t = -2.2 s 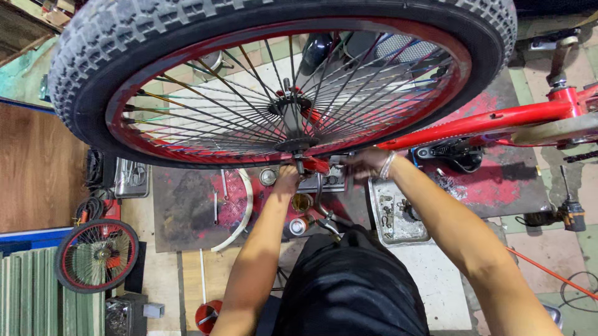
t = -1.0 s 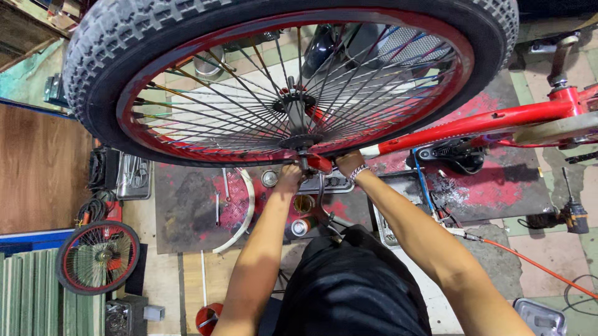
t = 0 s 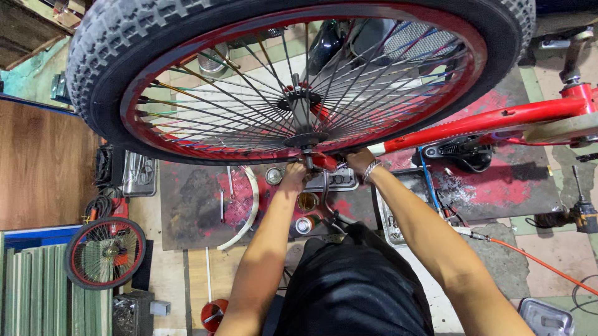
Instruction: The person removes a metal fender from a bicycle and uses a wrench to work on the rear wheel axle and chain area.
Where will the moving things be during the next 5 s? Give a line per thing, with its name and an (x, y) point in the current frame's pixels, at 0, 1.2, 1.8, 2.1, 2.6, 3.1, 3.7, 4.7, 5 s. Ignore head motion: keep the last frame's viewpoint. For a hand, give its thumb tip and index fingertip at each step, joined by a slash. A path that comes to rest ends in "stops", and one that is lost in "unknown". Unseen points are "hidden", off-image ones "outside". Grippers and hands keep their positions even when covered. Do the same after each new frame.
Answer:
chrome ratchet wrench: hidden (363, 163) (357, 179) (354, 175) (360, 155) (361, 154) (351, 173) (365, 152) (363, 188)
left hand: (311, 158)/(314, 152) (308, 157)/(309, 152) (307, 158)/(312, 155) (312, 176)/(319, 159) (310, 157)/(311, 156) (309, 163)/(311, 160) (302, 158)/(305, 155) (305, 158)/(310, 158) (304, 170)/(305, 163)
right hand: (344, 153)/(338, 144) (359, 138)/(351, 156) (350, 156)/(352, 164) (351, 154)/(353, 166) (354, 166)/(366, 165) (353, 159)/(354, 147) (348, 159)/(355, 168) (355, 157)/(363, 156) (361, 174)/(358, 184)

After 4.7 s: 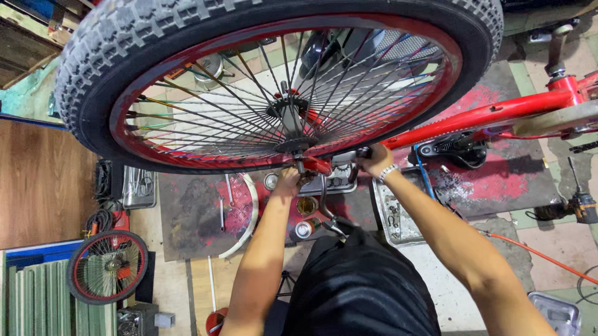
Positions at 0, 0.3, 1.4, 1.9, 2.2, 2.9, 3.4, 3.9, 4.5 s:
chrome ratchet wrench: (363, 154) (362, 190) (376, 231) (370, 214) stops
small dark-handled hand tool: hidden hidden hidden (345, 237) (358, 198) (340, 161) stops
left hand: (303, 162)/(308, 161) (303, 174)/(303, 167) (339, 271)/(341, 269) (339, 246)/(341, 243) (335, 201)/(337, 201) (300, 171)/(303, 170) (300, 175)/(302, 170) (304, 172)/(302, 172) (306, 176)/(306, 167)
right hand: (353, 159)/(361, 157) (359, 176)/(357, 186) (379, 228)/(378, 221) (350, 232)/(353, 240) (357, 194)/(358, 201) (338, 146)/(337, 153) (337, 146)/(335, 144) (336, 149)/(334, 149) (334, 152)/(334, 153)

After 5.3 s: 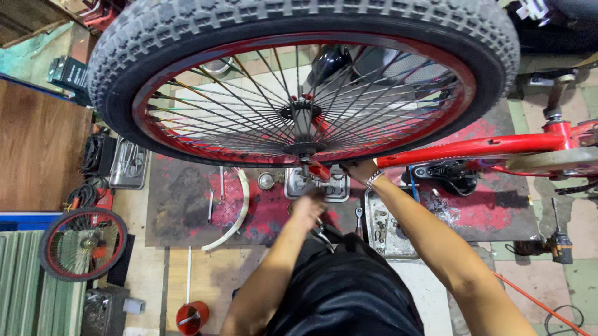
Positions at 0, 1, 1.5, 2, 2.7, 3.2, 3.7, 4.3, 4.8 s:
left hand: (319, 189)/(322, 187) (341, 162)/(339, 163) (331, 163)/(330, 164) (337, 165)/(336, 164) (340, 165)/(334, 164) (344, 166)/(337, 164) (340, 168)/(336, 165) (339, 165)/(329, 163) (339, 166)/(337, 163)

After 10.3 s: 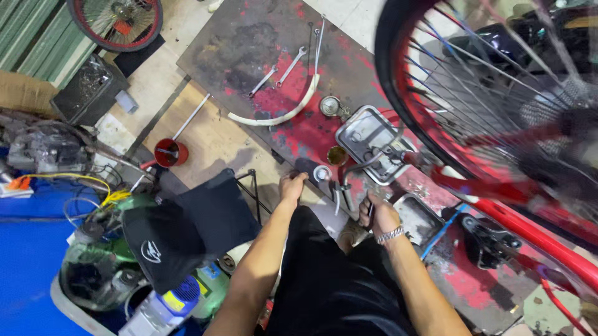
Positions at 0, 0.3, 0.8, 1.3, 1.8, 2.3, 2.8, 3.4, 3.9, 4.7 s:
curved white metal fender with stays: (297, 110) (297, 110) (317, 136) (316, 136) (346, 227) (451, 303) (560, 291) (581, 233) (546, 205) (535, 205)
small dark-handled hand tool: (370, 213) (338, 197) hidden hidden hidden hidden hidden hidden hidden hidden
left hand: (307, 174)/(306, 176) (299, 142)/(290, 139) (312, 143)/(310, 144) (311, 152)/(306, 154) (332, 245)/(334, 236) (384, 265)/(384, 254) (434, 168)/(428, 138) (430, 153)/(427, 131) (429, 153)/(424, 133) (428, 155)/(431, 140)
right hand: (370, 190)/(369, 205) (335, 189)/(333, 203) (324, 212)/(321, 224) (316, 168)/(331, 166) (354, 230)/(360, 230) (462, 316)/(464, 313) (573, 315)/(550, 326) (569, 234)/(572, 235) (534, 198)/(523, 203) (523, 196)/(503, 199)

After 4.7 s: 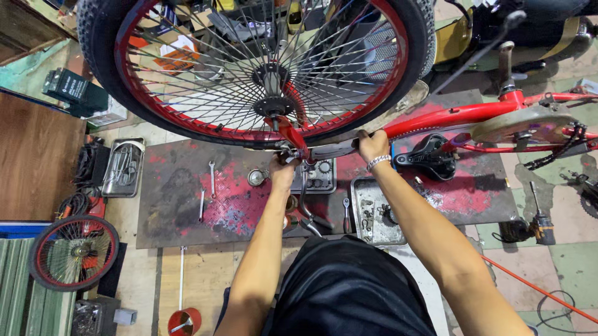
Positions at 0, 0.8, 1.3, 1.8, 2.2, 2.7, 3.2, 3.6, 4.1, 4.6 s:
curved white metal fender with stays: (376, 128) (372, 125) (372, 125) (354, 130) stops
left hand: (299, 159)/(292, 150) (305, 165)/(325, 165) (305, 166)/(313, 167) (283, 152)/(282, 145) (285, 151)/(284, 147) stops
right hand: (361, 130)/(357, 141) (329, 177)/(329, 172) (326, 168)/(329, 166) (316, 143)/(317, 142) (318, 145)/(319, 144) stops

